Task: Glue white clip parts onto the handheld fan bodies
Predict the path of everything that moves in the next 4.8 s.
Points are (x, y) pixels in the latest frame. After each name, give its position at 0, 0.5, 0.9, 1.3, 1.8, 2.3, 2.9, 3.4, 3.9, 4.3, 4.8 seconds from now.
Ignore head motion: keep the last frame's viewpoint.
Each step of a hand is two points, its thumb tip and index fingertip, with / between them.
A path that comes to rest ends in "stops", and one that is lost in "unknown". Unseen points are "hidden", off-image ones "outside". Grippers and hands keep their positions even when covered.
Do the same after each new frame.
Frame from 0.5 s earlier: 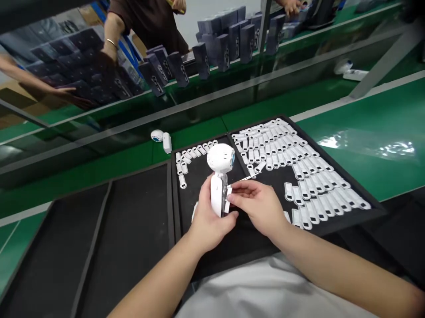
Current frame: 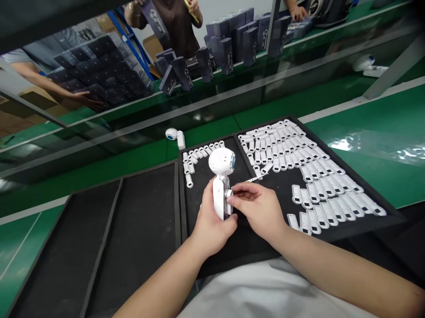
white clip part: (229, 201) (224, 203) (204, 197) (175, 191) (185, 192) (193, 195) (212, 205) (197, 196) (200, 202) (190, 200) (197, 213)
white handheld fan body: (221, 180) (217, 184) (198, 184) (168, 179) (177, 177) (185, 176) (210, 191) (190, 183) (193, 184) (186, 188) (195, 198)
cloth-wrapped hammer: (231, 217) (231, 217) (231, 217) (250, 215) (299, 210) (231, 210) (230, 174) (306, 209) (262, 230) (238, 242) (273, 217)
metal tweezers: (252, 180) (252, 180) (252, 180) (252, 180) (252, 180) (252, 180) (252, 180) (252, 180) (252, 180) (252, 180) (244, 186)
left hand: (233, 214)/(216, 178) (231, 217)/(214, 181) (212, 210)/(205, 186) (186, 206)/(176, 182) (196, 210)/(186, 184) (203, 210)/(193, 185) (224, 222)/(217, 199) (210, 208)/(199, 191) (212, 215)/(200, 193) (182, 192)/(194, 190) (196, 191)/(199, 192)
right hand: (226, 198)/(231, 191) (223, 201)/(225, 194) (232, 224)/(229, 204) unknown

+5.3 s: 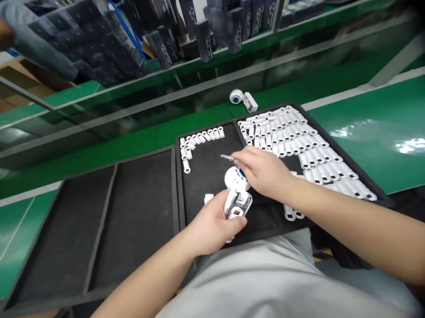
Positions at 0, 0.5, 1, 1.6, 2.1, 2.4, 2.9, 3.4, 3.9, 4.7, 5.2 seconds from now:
white clip part: (235, 215) (242, 209) hidden hidden hidden hidden hidden hidden hidden (230, 217) (206, 209)
white handheld fan body: (237, 194) (243, 193) (246, 202) (251, 208) (250, 215) (253, 215) (256, 218) (257, 219) (257, 222) (228, 201) (204, 198)
metal tweezers: (232, 159) (266, 205) (269, 214) hidden hidden hidden hidden hidden hidden (262, 195) (237, 179)
left hand: (243, 217)/(238, 205) (245, 213)/(245, 208) (249, 223)/(248, 221) (253, 233)/(254, 228) (250, 242)/(252, 239) (253, 245)/(255, 240) (257, 250)/(257, 247) (257, 253)/(257, 248) (255, 253)/(256, 249) (241, 224)/(235, 212) (218, 220)/(213, 199)
right hand: (238, 159)/(232, 160) (277, 211)/(272, 215) (276, 227)/(273, 228) (285, 237)/(282, 239) (283, 248)/(277, 248) (293, 256)/(286, 255) (294, 262)/(291, 264) (297, 265)/(292, 267) (293, 261)/(283, 263) (268, 200)/(269, 204) (243, 182)/(238, 174)

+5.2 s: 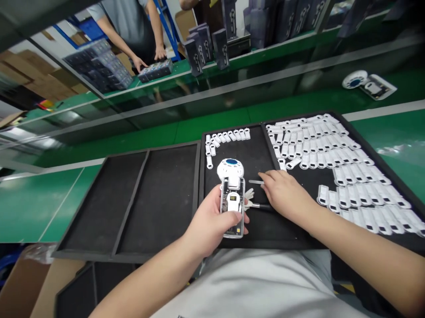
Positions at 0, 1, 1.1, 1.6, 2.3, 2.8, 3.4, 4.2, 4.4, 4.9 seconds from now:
white clip part: (233, 203) (234, 208) (240, 213) hidden hidden (233, 208) (220, 199) (212, 182) (212, 179) (215, 166)
white handheld fan body: (232, 193) (231, 193) (240, 193) (261, 201) (266, 209) (231, 196) (213, 176) (208, 168) (209, 167) (213, 158)
cloth-wrapped hammer: (258, 207) (258, 207) (258, 207) (258, 207) (258, 207) (258, 207) (263, 215) (260, 207) stops
metal tweezers: (260, 182) (262, 178) (263, 206) (273, 226) (272, 195) (271, 181) stops
left hand: (245, 215)/(239, 196) (239, 213)/(237, 200) (244, 218)/(244, 203) (263, 226)/(265, 220) (267, 236)/(266, 232) (249, 225)/(239, 198) (231, 215)/(224, 183) (220, 187)/(218, 176) (221, 184)/(218, 176) (220, 168)/(218, 164)
right hand: (265, 186)/(260, 177) (267, 183)/(261, 183) (275, 205)/(268, 205) (304, 241)/(295, 242) (294, 249)/(293, 252) (260, 197)/(258, 181) (267, 221)/(263, 226) (265, 208)/(272, 215) (265, 210)/(272, 217) (263, 208)/(266, 213)

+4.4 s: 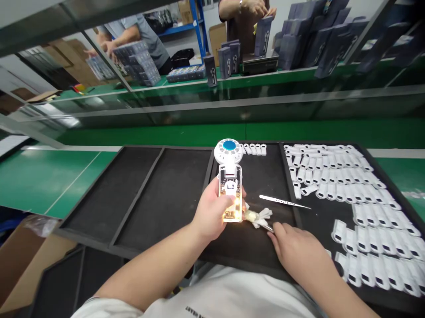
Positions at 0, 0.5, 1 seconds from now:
white clip part: (230, 190) (232, 176) (275, 179)
white handheld fan body: (230, 178) (232, 168) (279, 166)
metal tweezers: (284, 201) (284, 201) (274, 199)
left hand: (240, 198)/(236, 188) (238, 180)/(235, 175) (294, 185)/(278, 167)
right hand: (273, 232)/(280, 241) (271, 229)/(273, 236) (286, 201)/(280, 202)

